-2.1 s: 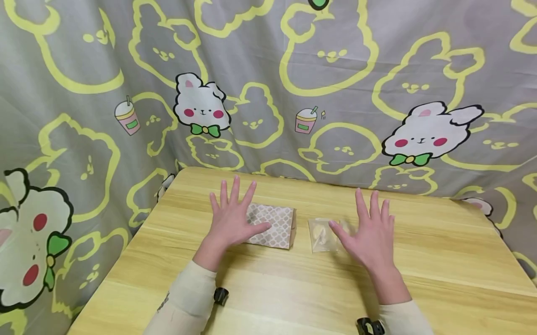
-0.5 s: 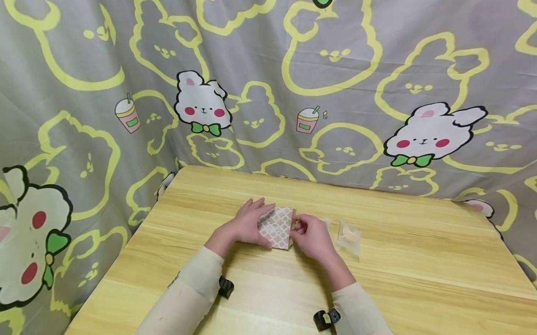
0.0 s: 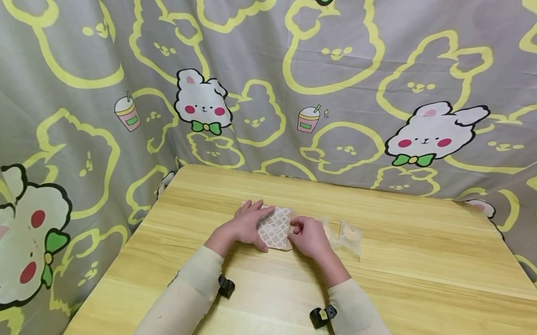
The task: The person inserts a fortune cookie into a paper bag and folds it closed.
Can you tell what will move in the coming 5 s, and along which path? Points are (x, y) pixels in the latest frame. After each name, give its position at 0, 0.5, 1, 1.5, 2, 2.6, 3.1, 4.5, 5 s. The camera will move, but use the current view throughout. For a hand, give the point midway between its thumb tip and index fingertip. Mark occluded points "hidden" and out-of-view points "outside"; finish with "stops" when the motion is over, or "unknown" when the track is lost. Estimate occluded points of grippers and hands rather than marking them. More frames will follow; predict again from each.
right hand: (290, 231) (284, 231) (282, 232) (284, 229) (286, 227) (298, 220) (322, 224) (331, 234) (330, 236)

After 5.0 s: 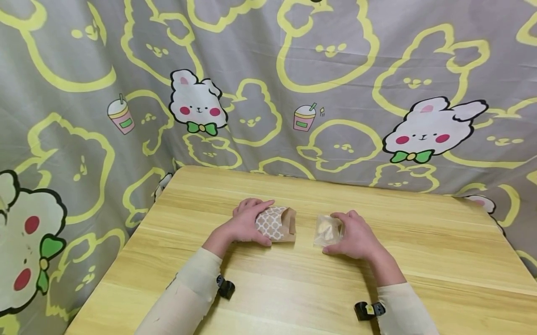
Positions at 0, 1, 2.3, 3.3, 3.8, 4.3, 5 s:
fortune cookie in clear wrapper: (328, 232) (320, 226) (302, 227) (296, 226) (295, 226) stops
right hand: (329, 235) (320, 231) (304, 231) (296, 230) (292, 230) (298, 226) (293, 224)

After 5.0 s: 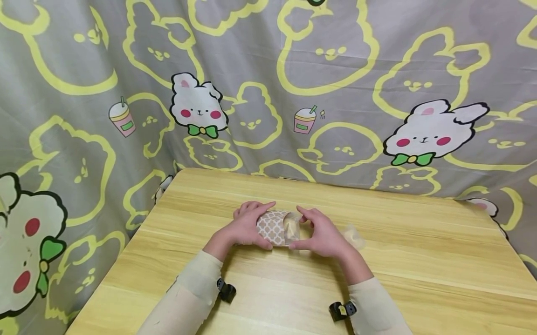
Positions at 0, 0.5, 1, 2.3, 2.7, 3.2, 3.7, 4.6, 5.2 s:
right hand: (293, 227) (301, 227) (294, 227) (287, 231) (290, 230) (296, 234) (296, 231) (300, 226) (345, 230)

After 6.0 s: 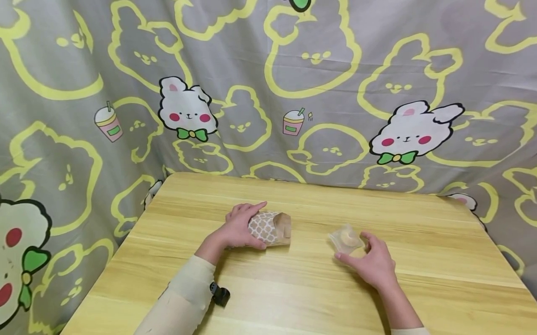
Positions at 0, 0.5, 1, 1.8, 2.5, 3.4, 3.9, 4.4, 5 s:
fortune cookie in clear wrapper: (347, 240) (345, 240) (344, 242) (333, 234) (306, 233) (292, 230) (289, 230) (287, 230) (284, 230)
right hand: (352, 245) (350, 249) (349, 250) (337, 241) (314, 238) (301, 236) (299, 235) stops

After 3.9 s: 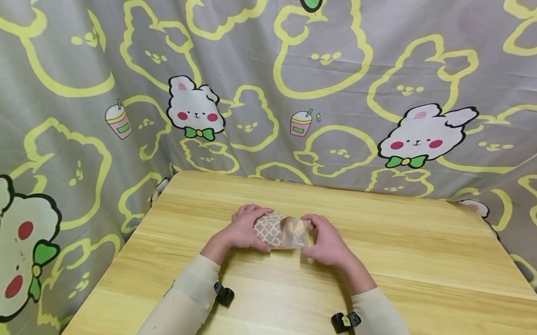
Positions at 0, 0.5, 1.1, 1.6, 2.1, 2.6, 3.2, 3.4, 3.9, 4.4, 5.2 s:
patterned paper bag: (267, 230) (267, 230) (267, 230) (267, 231) (268, 231) (268, 231) (268, 231) (268, 231) (269, 231) (264, 244) (275, 244)
left hand: (272, 231) (273, 232) (272, 232) (272, 231) (273, 230) (273, 231) (273, 231) (272, 230) (274, 230) (271, 229) (271, 216)
right hand: (305, 237) (299, 236) (302, 233) (297, 235) (293, 235) (289, 234) (290, 237) (290, 236) (290, 235) (308, 226) (299, 225)

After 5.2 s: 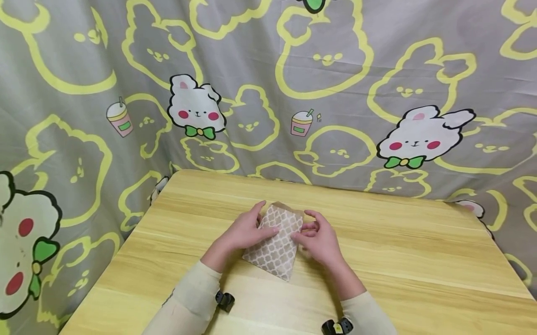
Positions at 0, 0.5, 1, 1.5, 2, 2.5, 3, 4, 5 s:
patterned paper bag: (275, 243) (290, 227) (297, 226) (297, 229) (298, 230) stops
left hand: (271, 215) (282, 210) (289, 220) (288, 220) (290, 220) (290, 223) (292, 223) (289, 221) (292, 218)
right hand: (299, 224) (309, 218) (309, 224) (311, 221) (311, 221) (307, 220) (310, 222) (312, 221) (310, 218)

